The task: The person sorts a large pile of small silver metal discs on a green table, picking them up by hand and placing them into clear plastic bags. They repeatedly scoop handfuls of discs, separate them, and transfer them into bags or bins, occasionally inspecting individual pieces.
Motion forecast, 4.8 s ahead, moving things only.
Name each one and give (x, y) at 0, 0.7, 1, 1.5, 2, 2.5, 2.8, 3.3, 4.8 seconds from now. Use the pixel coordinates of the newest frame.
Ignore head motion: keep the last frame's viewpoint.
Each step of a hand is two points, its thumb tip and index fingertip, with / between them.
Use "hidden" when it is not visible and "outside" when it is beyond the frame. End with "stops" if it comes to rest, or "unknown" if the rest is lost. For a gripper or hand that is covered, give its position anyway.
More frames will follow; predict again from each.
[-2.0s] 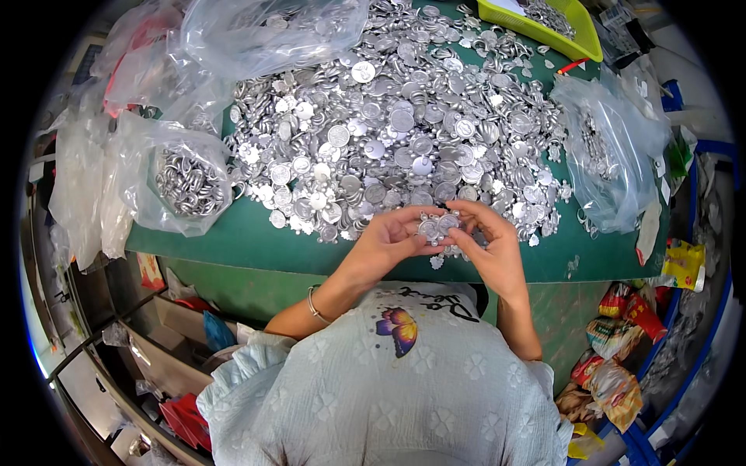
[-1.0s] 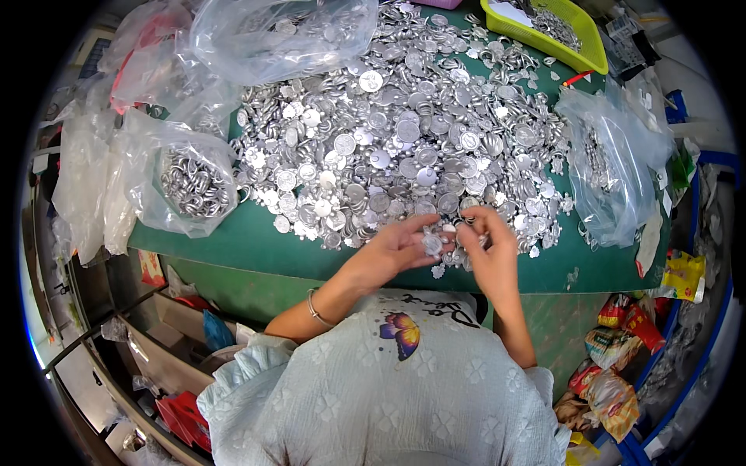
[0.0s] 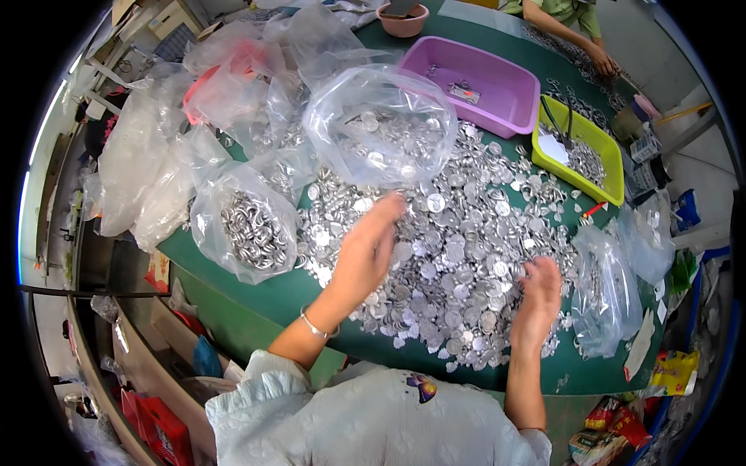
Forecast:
large clear plastic bag of silver discs: (380, 126) (370, 147) (368, 147) (367, 149) (364, 146) stops
left hand: (390, 231)/(398, 204) (337, 176)/(299, 148) (328, 176)/(293, 152) (328, 177)/(295, 156) (327, 177)/(297, 156) (329, 178)/(301, 156) (330, 176)/(303, 155) (329, 175)/(303, 153) (331, 173)/(309, 153)
right hand: (539, 275)/(543, 257) (357, 142)/(366, 129) (358, 145)/(359, 127) (348, 146)/(362, 135) (345, 141)/(356, 134) (343, 144)/(350, 144) (356, 147)/(357, 139) (349, 145)/(355, 136) (355, 150)/(365, 143)

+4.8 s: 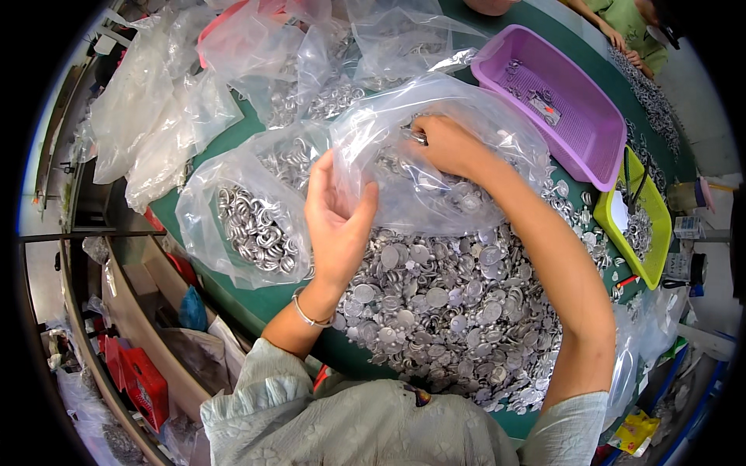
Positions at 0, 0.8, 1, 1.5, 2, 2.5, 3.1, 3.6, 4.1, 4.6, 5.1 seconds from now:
stack of large silver discs: (417, 136) (433, 151) (432, 150) (484, 146) (447, 316) (465, 340) (466, 355) stops
left hand: (375, 187)/(349, 147) (371, 183)/(343, 145) (369, 180)/(344, 144) (390, 220)/(327, 166) (456, 280)/(494, 282) (468, 309)/(517, 312) (468, 306)/(522, 326) (466, 308)/(515, 329) (472, 315)/(518, 329) (474, 325)/(512, 302) (460, 299)/(508, 294)
right hand: (406, 144)/(419, 135) (440, 167)/(424, 149) (441, 163)/(425, 146) (476, 160)/(467, 140) (452, 338)/(445, 301) (495, 353)/(510, 331) (515, 360)/(523, 354) (489, 377)/(499, 352) (542, 350)/(530, 335) (475, 360)/(483, 341) (451, 363)/(470, 344)

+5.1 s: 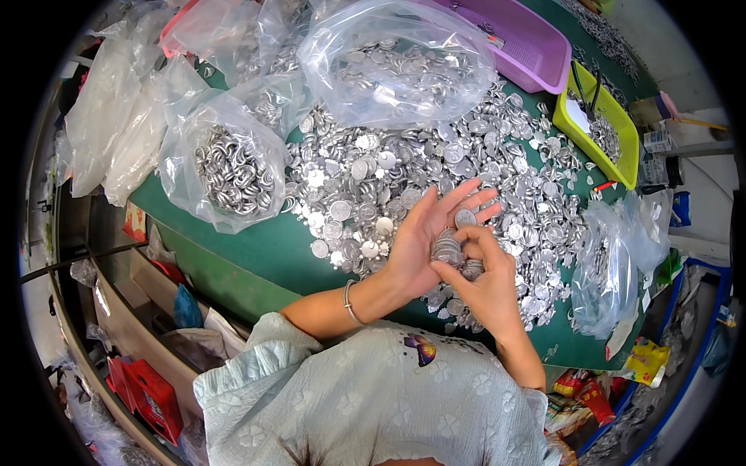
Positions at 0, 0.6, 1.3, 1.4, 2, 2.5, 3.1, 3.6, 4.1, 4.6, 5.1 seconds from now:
stack of large silver discs: (450, 242) (455, 228) (447, 226) (444, 225) (434, 222) (455, 223) (428, 217) (460, 241) (453, 236) (451, 227) (454, 223)
left hand: (432, 184)/(480, 182) (431, 179)/(480, 171) (440, 203)/(468, 169) (443, 215)/(463, 166) (442, 210)/(444, 155) (461, 221)/(474, 175) (434, 198)/(445, 172) (453, 213)/(467, 214) (456, 204)/(482, 208) (461, 201)/(479, 199) (450, 192)/(479, 191)
right hand: (440, 263)/(455, 238) (522, 238)/(499, 232) (520, 232)/(477, 215) (520, 230)/(475, 215) (511, 230)/(472, 218) (486, 228)/(467, 216) (472, 234)/(470, 211) (448, 256)/(449, 222) (473, 269)/(481, 212) (490, 244)/(498, 208) (458, 239)/(459, 230)

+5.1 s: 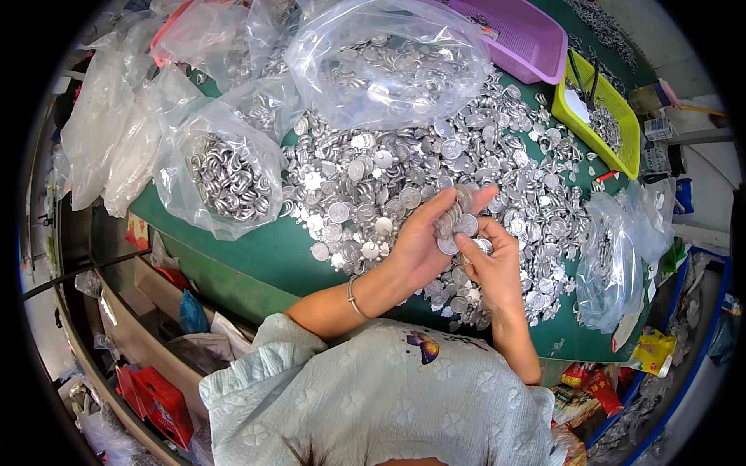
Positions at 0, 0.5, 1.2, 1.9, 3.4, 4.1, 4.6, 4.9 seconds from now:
stack of large silver discs: (455, 221) (398, 204) (390, 207) (407, 210) (356, 174) (350, 183) stops
handful of large silver discs: hidden hidden hidden hidden hidden (335, 57) (406, 71) (477, 97)
left hand: (449, 189)/(478, 188) (393, 179)/(407, 170) (392, 186)/(403, 167) (395, 176)/(437, 177) (351, 144)/(369, 147) (346, 155)/(358, 152) (350, 154)/(362, 152) (350, 153)/(365, 149)
right hand: (459, 237)/(459, 228) (469, 228)/(467, 216) (539, 214)/(541, 189) (494, 240)/(501, 234) (364, 59)/(368, 41) (328, 61)/(338, 51) (347, 43)/(347, 51) (458, 84)/(448, 94)

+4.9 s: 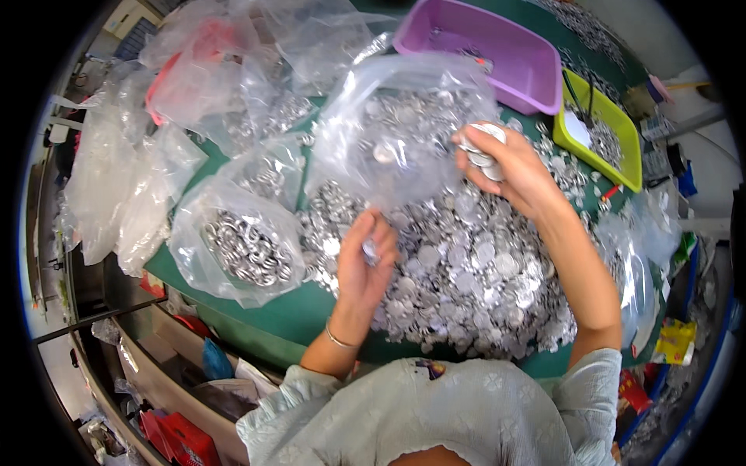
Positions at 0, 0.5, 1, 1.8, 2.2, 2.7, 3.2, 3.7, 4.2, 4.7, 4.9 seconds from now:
stack of large silver discs: (369, 249) (402, 286) (445, 324) (449, 320) (454, 311) (447, 311) (448, 315) (451, 322) (458, 316) stops
handful of large silver discs: (483, 149) (490, 256) (475, 249) (475, 249) (475, 249) hidden hidden hidden hidden hidden hidden
single large silver disc: hidden hidden hidden hidden hidden (500, 277) (498, 301) stops
left hand: (365, 220)/(379, 213) (407, 258)/(415, 242) (454, 298)/(468, 295) (460, 297)/(475, 286) (451, 286)/(477, 281) (458, 303)/(470, 283) (439, 283)/(476, 283) (448, 302)/(483, 283) (471, 323)/(480, 284) (470, 325)/(474, 292) (469, 324)/(472, 292)
right hand: (464, 141)/(454, 150) (506, 272)/(508, 251) (499, 256)/(513, 246) (501, 260)/(499, 249) (491, 271)/(485, 255) (505, 274)/(505, 269) (511, 299)/(504, 296) (503, 310)/(502, 303) (501, 313)/(503, 304) (503, 311)/(503, 312) (506, 308)/(502, 309)

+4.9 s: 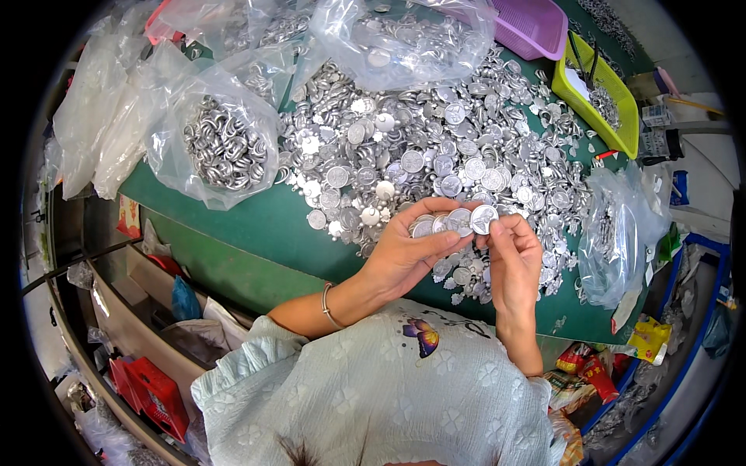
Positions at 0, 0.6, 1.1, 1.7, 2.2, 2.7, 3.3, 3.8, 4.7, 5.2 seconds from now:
stack of large silver discs: (441, 224) (438, 221) (432, 225) (433, 239) (433, 241) (434, 240) (433, 241) (432, 237) (445, 193) (433, 208)
single large silver disc: (484, 219) (479, 212) (483, 207) (473, 210) (473, 211) (468, 216) (493, 213) (459, 239) (511, 212) (515, 215)
left hand: (453, 234)/(458, 202) (450, 221)/(458, 189) (447, 218)/(455, 213) (440, 213)/(462, 217) (444, 219)/(463, 214) (440, 217)/(462, 225) (437, 202)/(474, 217) (450, 228)/(473, 202) (463, 198)/(470, 156) (441, 188)/(471, 154)
right hand: (494, 224)/(490, 226) (489, 218)/(487, 221) (494, 213)/(489, 215) (487, 216)/(482, 215) (487, 216)/(481, 216) (484, 220)/(479, 215) (501, 216)/(497, 204) (471, 238)/(475, 232) (518, 218)/(514, 213) (523, 220)/(518, 214)

